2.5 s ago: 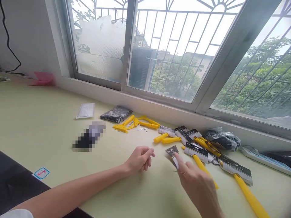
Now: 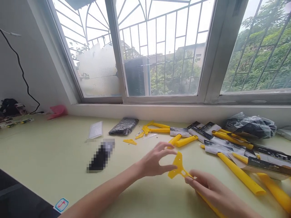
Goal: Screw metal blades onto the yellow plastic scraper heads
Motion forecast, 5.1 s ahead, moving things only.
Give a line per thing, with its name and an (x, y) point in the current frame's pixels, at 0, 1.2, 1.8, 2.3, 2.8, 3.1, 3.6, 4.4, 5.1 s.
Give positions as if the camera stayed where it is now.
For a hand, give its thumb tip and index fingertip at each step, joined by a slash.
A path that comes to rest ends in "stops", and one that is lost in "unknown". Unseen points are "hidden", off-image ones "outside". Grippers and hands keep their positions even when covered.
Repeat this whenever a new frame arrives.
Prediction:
yellow plastic scraper handle with head: (193, 183) (200, 188) (205, 189) (198, 196) (197, 184) (196, 192) (197, 192) (198, 189) (197, 189)
metal scraper blade: (151, 136) (153, 137) (169, 145) (168, 154) (170, 160) (169, 163) (175, 169) (175, 170) (176, 171)
left hand: (173, 166)/(173, 155) (151, 136)/(149, 134) (164, 152)/(164, 153) (168, 161)/(167, 160) (169, 163)/(169, 168) (171, 165)/(168, 170) (173, 171)/(173, 175) (172, 172)/(172, 178) (174, 172)/(171, 179)
right hand: (186, 179)/(187, 184) (186, 168)/(189, 180) (187, 171)/(188, 174) (183, 174)/(181, 179) (187, 181)/(183, 167) (180, 186)/(187, 183) (182, 185)/(187, 185) (184, 184)/(187, 178) (184, 184)/(188, 180)

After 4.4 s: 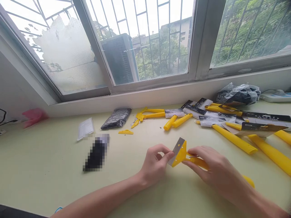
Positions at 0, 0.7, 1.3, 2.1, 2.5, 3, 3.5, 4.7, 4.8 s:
yellow plastic scraper handle with head: (204, 165) (204, 165) (200, 180) (200, 178) (201, 180) (202, 183) (200, 179) (203, 184) (203, 184)
metal scraper blade: (176, 151) (177, 152) (203, 190) (203, 186) (202, 186) (203, 189) (203, 184) (206, 191) (207, 191)
small thin screwdriver: hidden hidden hidden hidden (226, 201) (224, 204) (217, 200) (222, 210) (221, 208)
left hand: (174, 153)/(175, 159) (176, 153)/(173, 161) (177, 174)/(180, 182) (177, 175)/(175, 185) (178, 176)/(175, 185) (180, 178)/(177, 180) (182, 180)/(178, 181) (180, 180)/(178, 184) (183, 182)/(179, 183)
right hand: (186, 161)/(189, 156) (187, 162)/(190, 157) (202, 176)/(186, 164) (201, 177)/(184, 165) (204, 179)/(186, 163) (202, 178)/(185, 166) (197, 178)/(189, 172) (204, 182)/(191, 176) (202, 180)/(190, 175)

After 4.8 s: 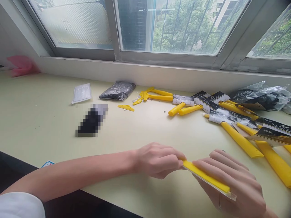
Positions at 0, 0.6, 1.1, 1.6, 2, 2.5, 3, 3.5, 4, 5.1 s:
yellow plastic scraper handle with head: (206, 177) (211, 182) (211, 179) (211, 180) (200, 174) (194, 168) (199, 171) (203, 162) (207, 166) (209, 176)
metal scraper blade: (209, 184) (210, 189) (209, 184) (213, 188) (184, 146) (179, 143) (179, 143) (179, 138) (179, 139) (183, 135)
small yellow clamp plate: (126, 107) (126, 107) (126, 107) (126, 107) (126, 107) (126, 107) (126, 107) (128, 107) (130, 94) (183, 143)
small thin screwdriver: (220, 202) hidden hidden hidden hidden (188, 138) (191, 136) (195, 129) (195, 129) (191, 131)
left hand: (184, 170)/(179, 170) (182, 165)/(184, 163) (179, 163)/(176, 166) (187, 171)/(185, 164) (184, 161)/(181, 159) (184, 153)/(174, 153) (181, 145)/(174, 152) (129, 107)/(131, 105) (133, 99)/(132, 98) (185, 141)/(177, 140)
right hand: (201, 171)/(193, 165) (221, 189)/(207, 174) (214, 181)/(207, 172) (211, 180)/(203, 172) (182, 155)/(189, 169) (184, 142)/(183, 157) (183, 139)/(182, 153) (188, 131)/(192, 145) (186, 132)/(190, 144) (185, 135)/(185, 146)

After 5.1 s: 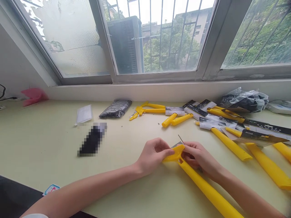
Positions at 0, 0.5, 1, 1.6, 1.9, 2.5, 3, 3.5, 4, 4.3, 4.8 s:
yellow plastic scraper handle with head: (202, 185) (200, 183) (202, 184) (202, 186) (199, 183) (196, 176) (197, 178) (189, 176) (188, 176) (188, 174) (187, 178)
metal scraper blade: (176, 145) (177, 146) (179, 147) (181, 144) (173, 143) (171, 140) (171, 140) (167, 140) (169, 139) (168, 140) (166, 140)
small yellow clamp plate: (174, 153) (172, 153) (171, 153) (173, 153) (171, 151) (171, 147) (171, 147) (165, 146) (159, 152) (164, 148) (162, 148)
left hand: (175, 151)/(170, 151) (175, 150)/(169, 150) (177, 149)/(170, 152) (173, 145)/(172, 155) (173, 147)/(166, 152) (174, 147)/(166, 150) (173, 147)/(166, 152) (173, 151)/(163, 152) (166, 147)/(166, 154) (168, 149)/(166, 155) (173, 156)/(166, 154)
right hand: (176, 145)/(179, 156) (176, 145)/(178, 154) (177, 143)/(177, 153) (172, 146)/(171, 152) (172, 146)/(172, 149) (174, 149)/(179, 168) (169, 150)/(177, 166) (167, 149)/(173, 166) (168, 151)/(175, 168) (165, 156)/(177, 169) (166, 150)/(175, 169)

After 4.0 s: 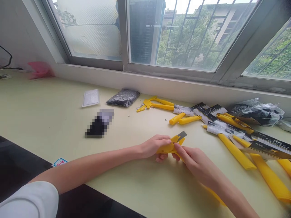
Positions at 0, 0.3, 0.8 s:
small yellow clamp plate: (168, 146) (174, 143) (171, 143)
left hand: (177, 143)/(175, 149) (180, 144)/(174, 150) (182, 152)/(173, 149)

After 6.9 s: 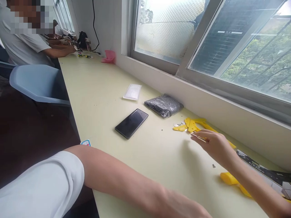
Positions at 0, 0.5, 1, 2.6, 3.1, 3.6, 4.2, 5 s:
metal scraper blade: hidden hidden hidden outside outside outside (223, 201) (226, 204)
small yellow clamp plate: hidden hidden hidden outside outside outside (224, 212) (229, 215)
small thin screwdriver: (199, 137) (168, 130) (180, 143) hidden hidden hidden (219, 166) outside
tiny metal screw: (214, 166) (214, 166) (214, 166) (214, 166) (214, 166) (214, 166) (212, 164) outside
right hand: (192, 136)/(192, 137) (162, 130)/(164, 129) (176, 144)/(177, 142) unknown

